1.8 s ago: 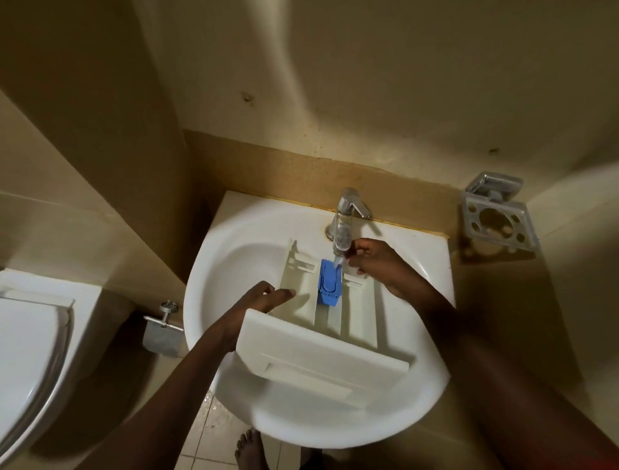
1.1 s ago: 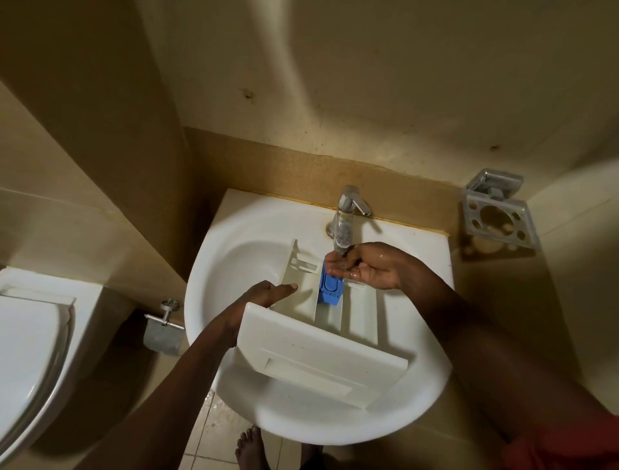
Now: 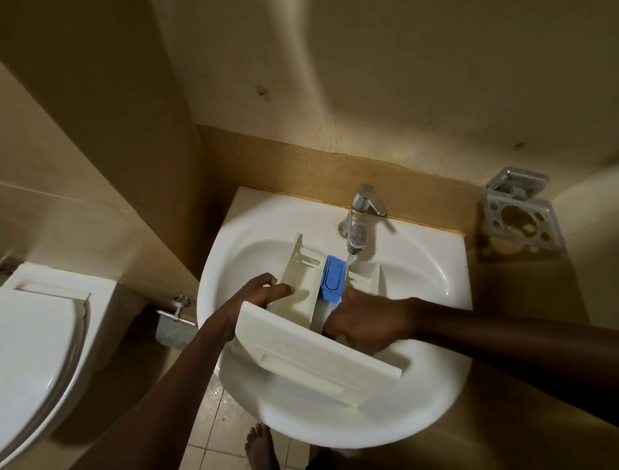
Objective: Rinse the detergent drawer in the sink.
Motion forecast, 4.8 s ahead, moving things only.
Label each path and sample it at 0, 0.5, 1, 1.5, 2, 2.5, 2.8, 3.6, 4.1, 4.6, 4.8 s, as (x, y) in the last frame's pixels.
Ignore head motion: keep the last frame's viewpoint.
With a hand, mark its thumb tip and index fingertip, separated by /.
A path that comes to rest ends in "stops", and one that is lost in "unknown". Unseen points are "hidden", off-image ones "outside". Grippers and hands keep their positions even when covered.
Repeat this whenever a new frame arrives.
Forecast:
left hand: (294, 288)/(279, 285) (298, 286)/(282, 296) (295, 285)/(279, 287) (294, 290)/(282, 285) (294, 292)/(286, 284) (295, 292)/(282, 285) (295, 289)/(278, 283) (293, 301)/(293, 287) (296, 299)/(297, 289) (296, 302)/(290, 301) (291, 293)/(277, 295)
right hand: (353, 327)/(325, 339) (358, 260)/(344, 253) (308, 290)/(301, 320) (312, 327)/(314, 335) (339, 339)/(317, 335) (358, 310)/(326, 320) (371, 260)/(362, 255) (311, 289)/(306, 304) (292, 286)/(304, 304) (350, 278)/(343, 280) (359, 253)/(348, 249)

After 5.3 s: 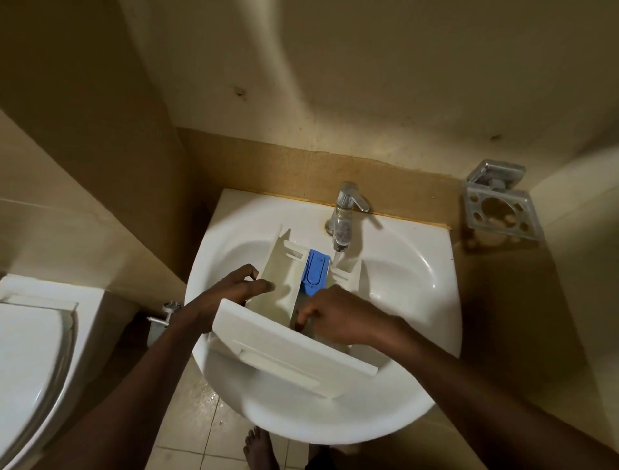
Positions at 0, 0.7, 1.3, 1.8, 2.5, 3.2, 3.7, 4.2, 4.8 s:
white detergent drawer with blue insert: (302, 312) (250, 274) (249, 226) (256, 243) (267, 243) (267, 244) (230, 265) (254, 284) (245, 299)
chrome faucet handle: (354, 197) (354, 197) (348, 197) hidden hidden hidden (347, 212) stops
left hand: (276, 286)/(262, 289) (266, 250)/(227, 227) (280, 244)/(236, 194) (255, 285)/(253, 211) (237, 293)/(277, 228) (245, 287)/(279, 225) (193, 273)/(180, 250) (208, 289)/(184, 257) (222, 345)/(262, 283)
right hand: (316, 312)/(295, 320) (375, 254)/(371, 257) (352, 200)/(353, 217) (325, 154)/(309, 205) (331, 211)/(336, 209) (343, 199)/(329, 211) (376, 218)/(369, 215) (338, 175)/(330, 194) (310, 224)/(325, 228)

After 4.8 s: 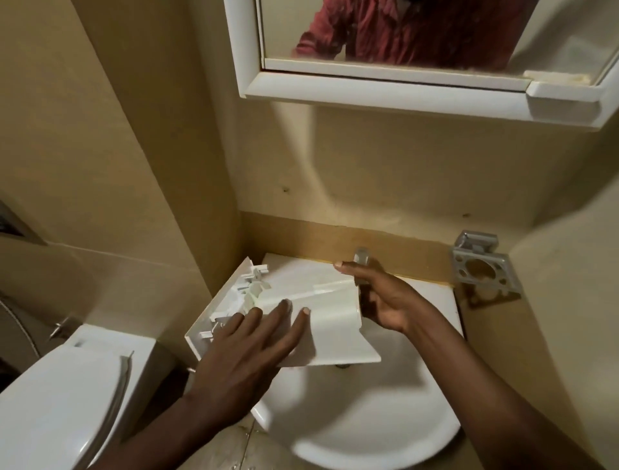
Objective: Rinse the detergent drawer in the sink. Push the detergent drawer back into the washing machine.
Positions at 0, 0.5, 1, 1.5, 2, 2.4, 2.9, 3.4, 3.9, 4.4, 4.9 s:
white detergent drawer with blue insert: (288, 322) (285, 298) (263, 316) (166, 408) outside outside hidden hidden hidden hidden hidden
left hand: (270, 358)/(300, 308) (264, 326)/(302, 296) (253, 321)/(227, 271) (82, 467)/(103, 400) outside unknown
right hand: (331, 272)/(341, 276) (337, 259)/(349, 261) (333, 250)/(342, 238) (224, 351)/(226, 334) outside outside unknown

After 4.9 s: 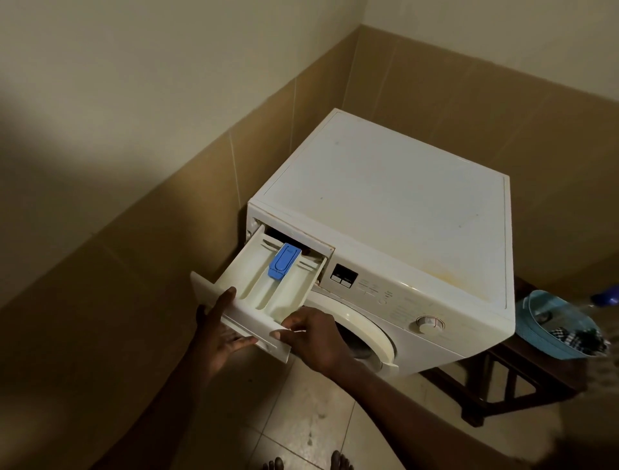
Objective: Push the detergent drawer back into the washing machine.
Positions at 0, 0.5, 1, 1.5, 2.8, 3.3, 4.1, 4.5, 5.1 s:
white detergent drawer with blue insert: (263, 288) (258, 287) (258, 287) (259, 290) (258, 291) (256, 291) (267, 274) (266, 273) (273, 258)
left hand: (237, 297)/(222, 298) (235, 296)/(217, 295) (232, 290)/(215, 285) (236, 294)/(212, 289) (234, 301)/(205, 293) (230, 297)/(206, 288) (246, 274)/(219, 281) (243, 266)/(216, 276) (266, 252)/(246, 253)
right hand: (274, 331)/(281, 330) (272, 325)/(278, 327) (308, 276)/(310, 287) (311, 273)/(303, 290) (307, 274)/(300, 292) (306, 272)/(300, 290) (321, 266)/(313, 290) (265, 295)/(269, 293) (288, 264)/(299, 252)

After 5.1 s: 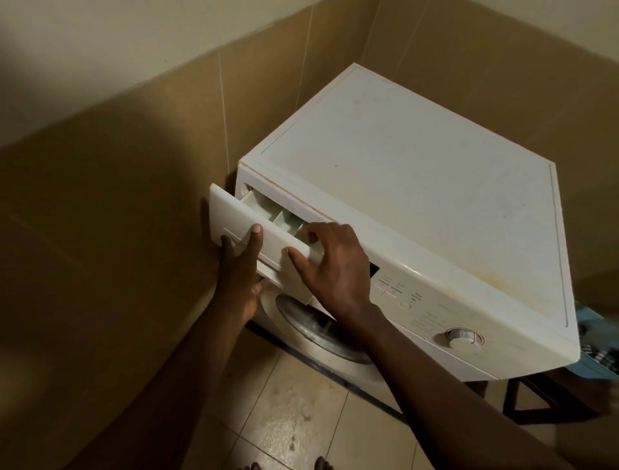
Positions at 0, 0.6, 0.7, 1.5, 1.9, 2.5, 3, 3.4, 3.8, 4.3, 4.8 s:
white detergent drawer with blue insert: (269, 237) (277, 218) (278, 218) (275, 222) (276, 222) (274, 221) (273, 229) (262, 247) (254, 256) (258, 250) (270, 229)
left hand: (260, 228)/(233, 229) (269, 207)/(274, 217) (270, 206)/(279, 218) (304, 197)/(294, 216) (284, 208)/(284, 219) (286, 205)/(294, 215) (277, 214)/(285, 220) (250, 253)/(263, 252) (236, 273)/(243, 264) (252, 259)/(256, 252) (277, 219)/(283, 225)
right hand: (289, 247)/(305, 232) (304, 222)/(324, 197) (305, 222)/(325, 196) (308, 228)/(328, 196) (340, 195)/(332, 193) (348, 191)/(335, 191) (344, 196)/(335, 192) (347, 211)/(335, 195) (348, 207)/(335, 195) (346, 199)/(336, 193) (327, 201)/(345, 174)

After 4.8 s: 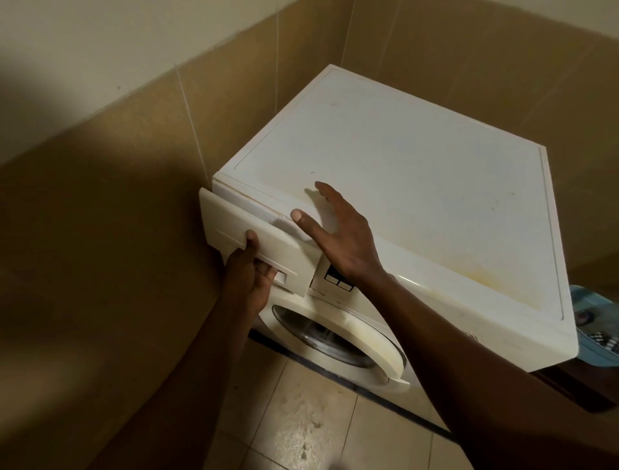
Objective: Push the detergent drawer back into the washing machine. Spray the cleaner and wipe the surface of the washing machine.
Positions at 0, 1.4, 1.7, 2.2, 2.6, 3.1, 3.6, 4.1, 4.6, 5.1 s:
black and white checkered cloth: (605, 341) (605, 341) (605, 341) (605, 341) (605, 341) (605, 341) (605, 341) (600, 337) (604, 334) outside
left hand: (254, 232)/(264, 237) (270, 214)/(246, 223) (284, 206)/(250, 199) (399, 200)/(380, 165) (590, 222)/(576, 175) outside outside outside outside outside
right hand: (296, 212)/(316, 181) (307, 247)/(316, 207) (361, 253)/(371, 217) (493, 270)/(505, 230) outside outside outside outside outside outside

